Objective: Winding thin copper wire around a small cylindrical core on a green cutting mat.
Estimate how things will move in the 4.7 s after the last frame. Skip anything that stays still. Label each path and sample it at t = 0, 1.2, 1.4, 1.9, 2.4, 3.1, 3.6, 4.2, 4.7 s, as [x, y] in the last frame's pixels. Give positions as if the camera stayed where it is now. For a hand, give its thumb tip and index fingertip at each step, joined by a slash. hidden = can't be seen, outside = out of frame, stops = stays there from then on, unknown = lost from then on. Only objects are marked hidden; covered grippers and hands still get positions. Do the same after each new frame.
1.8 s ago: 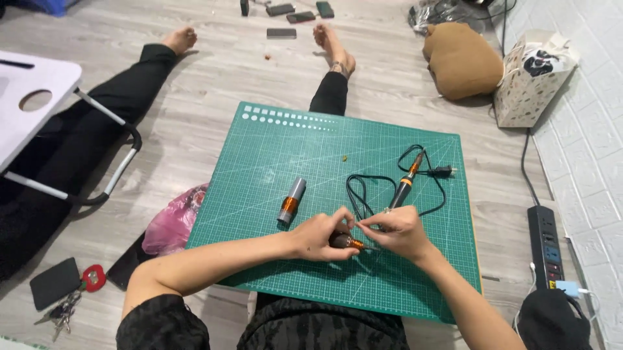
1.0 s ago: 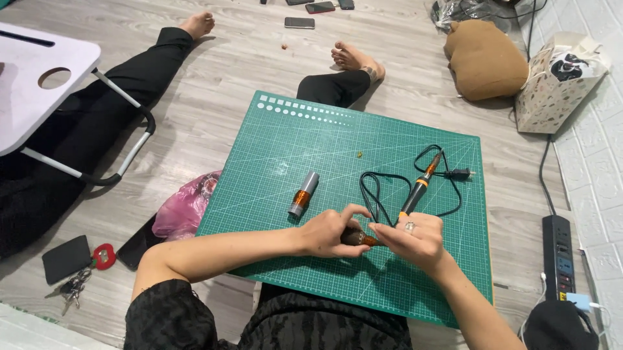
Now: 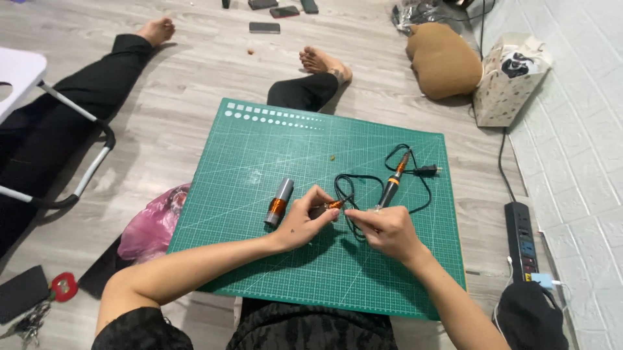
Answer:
dark screwdriver-like core with copper winding: [321, 209] [333, 229] [332, 229] [332, 229] [334, 231] [332, 228] [320, 205] [332, 235] [334, 240]
left hand: [339, 210]/[335, 201] [345, 242]/[346, 227] [345, 241]/[346, 226] [345, 241]/[345, 226] [343, 240]/[345, 229] [344, 235]/[346, 230] [330, 199]/[333, 195] [342, 243]/[346, 230] [344, 247]/[356, 237]
right hand: [358, 214]/[349, 211] [352, 214]/[356, 215] [351, 214]/[355, 216] [351, 215]/[355, 217] [353, 211]/[353, 212] [355, 216]/[368, 222] [349, 217]/[353, 218] [351, 223]/[369, 222] [357, 224]/[372, 226]

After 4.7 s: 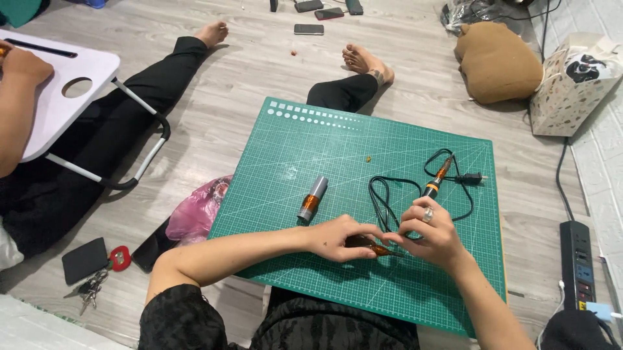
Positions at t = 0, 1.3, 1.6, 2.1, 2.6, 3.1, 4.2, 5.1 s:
dark screwdriver-like core with copper winding: [363, 244] [370, 244] [367, 246] [364, 242] [360, 234] [358, 222] [363, 246] [365, 235]
left hand: [372, 252]/[385, 244] [375, 250]/[384, 244] [376, 257]/[384, 247] [377, 251]/[384, 237] [373, 237]/[379, 234] [366, 219]/[372, 218] [374, 256]/[378, 245] [376, 242]/[380, 233]
right hand: [387, 231]/[403, 234] [387, 231]/[401, 230] [387, 235]/[400, 235] [386, 235]/[399, 237] [384, 233]/[399, 238] [390, 232]/[391, 235] [380, 238]/[382, 237] [383, 229]/[387, 229]

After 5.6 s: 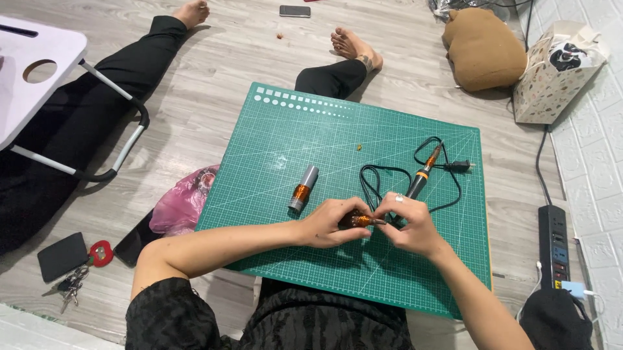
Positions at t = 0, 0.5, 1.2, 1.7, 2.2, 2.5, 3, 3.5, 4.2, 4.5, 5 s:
dark screwdriver-like core with copper winding: [350, 221] [347, 214] [346, 194] [344, 202] [349, 206] [346, 202] [348, 204] [324, 181] [320, 179] [313, 172] [297, 157]
left hand: [367, 232]/[370, 215] [362, 221]/[366, 212] [343, 184]/[357, 185] [345, 202]/[358, 204] [352, 207]/[361, 208] [351, 204]/[362, 207] [346, 194]/[360, 204] [312, 158]/[329, 167] [305, 156]/[323, 162] [298, 150]/[314, 156] [280, 135]/[297, 141]
right hand: [372, 222]/[374, 221] [373, 215]/[376, 217] [372, 202]/[377, 205] [372, 203]/[380, 210] [373, 200]/[381, 207] [372, 200]/[380, 209] [368, 204]/[385, 219] [357, 216]/[356, 217] [356, 235]/[351, 242] [370, 219]/[366, 225] [378, 226]/[376, 235]

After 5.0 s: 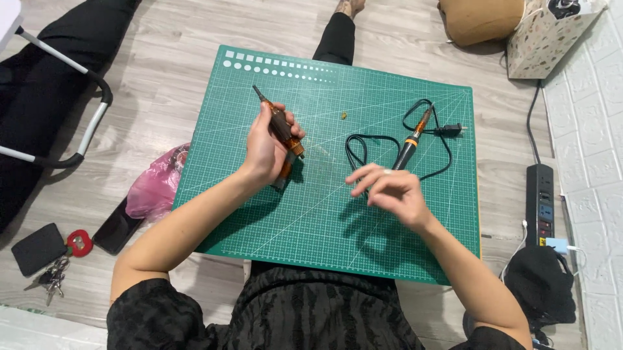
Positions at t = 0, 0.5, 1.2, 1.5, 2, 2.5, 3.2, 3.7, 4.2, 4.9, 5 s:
dark screwdriver-like core with copper winding: [280, 126] [281, 128] [270, 120] [281, 128] [294, 134] [300, 140] [330, 180] [329, 177] [322, 169] [312, 157] [311, 157]
grey cylinder with copper coil: [283, 176] [283, 176] [283, 176] [283, 176] hidden hidden [307, 163] [299, 175] hidden hidden hidden
left hand: [259, 102]/[279, 108] [259, 106]/[278, 111] [241, 101]/[262, 102] [266, 103]/[285, 109] [285, 104]/[302, 118] [287, 114]/[303, 124] [338, 161]/[346, 173] [346, 173]/[344, 186] [328, 149]/[335, 160] [308, 133]/[318, 141] [308, 133]/[317, 140]
right hand: [371, 201]/[369, 209] [364, 205]/[360, 214] [367, 199]/[357, 210] [395, 155]/[383, 157] [418, 138]/[407, 131] [355, 196]/[345, 199] [371, 171]/[352, 167] [367, 173]/[356, 167] [336, 198]/[337, 195] [329, 220]/[317, 217] [342, 208]/[329, 207]

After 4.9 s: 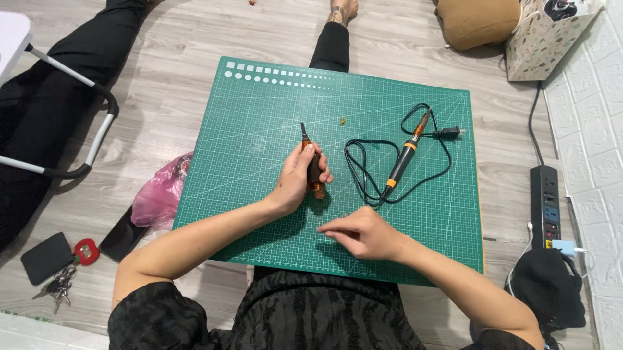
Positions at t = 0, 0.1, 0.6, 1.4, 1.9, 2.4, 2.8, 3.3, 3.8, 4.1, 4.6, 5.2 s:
dark screwdriver-like core with copper winding: [312, 167] [311, 168] [312, 167] [317, 172] [314, 168] [305, 161] [305, 161] [276, 134] [290, 142] [287, 141] [235, 112] [262, 118]
left hand: [308, 145]/[317, 151] [307, 144]/[317, 151] [310, 146]/[319, 152] [316, 148]/[326, 155] [308, 144]/[319, 150] [296, 140]/[306, 144] [296, 138]/[306, 142] [259, 112]/[270, 116] [293, 116]/[304, 126] [291, 118]/[300, 128] [215, 93]/[226, 97] [253, 90]/[264, 96]
right hand: [330, 228]/[319, 226] [343, 217]/[330, 216] [391, 179]/[376, 177] [337, 194]/[330, 186] [337, 214]/[326, 212] [357, 210]/[350, 212] [385, 170]/[380, 171] [365, 202]/[347, 200] [398, 170]/[374, 158] [402, 168]/[375, 160] [384, 181]/[357, 177] [422, 163]/[404, 155]

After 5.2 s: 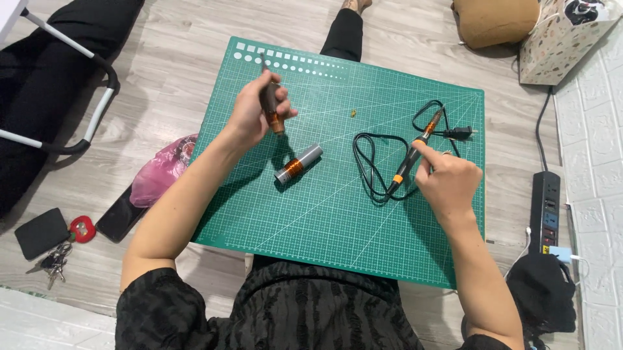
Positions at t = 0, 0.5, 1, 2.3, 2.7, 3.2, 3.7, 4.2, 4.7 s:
dark screwdriver-like core with copper winding: [270, 100] [246, 82] [266, 78] [341, 177] [345, 199] [350, 211] [348, 191] [348, 197] [347, 204]
left hand: [262, 69]/[274, 77] [229, 59]/[241, 66] [274, 70]/[278, 80] [353, 172]/[352, 186] [355, 204]/[360, 190] [361, 222]/[367, 209] [359, 197]/[358, 185] [358, 203]/[359, 192] [358, 202]/[359, 191]
right hand: [432, 158]/[414, 148] [421, 160]/[411, 162] [457, 141]/[453, 134] [367, 188]/[359, 186] [374, 189]/[366, 185] [378, 188]/[382, 190] [376, 194]/[382, 194] [373, 195]/[369, 196] [381, 188]/[371, 188]

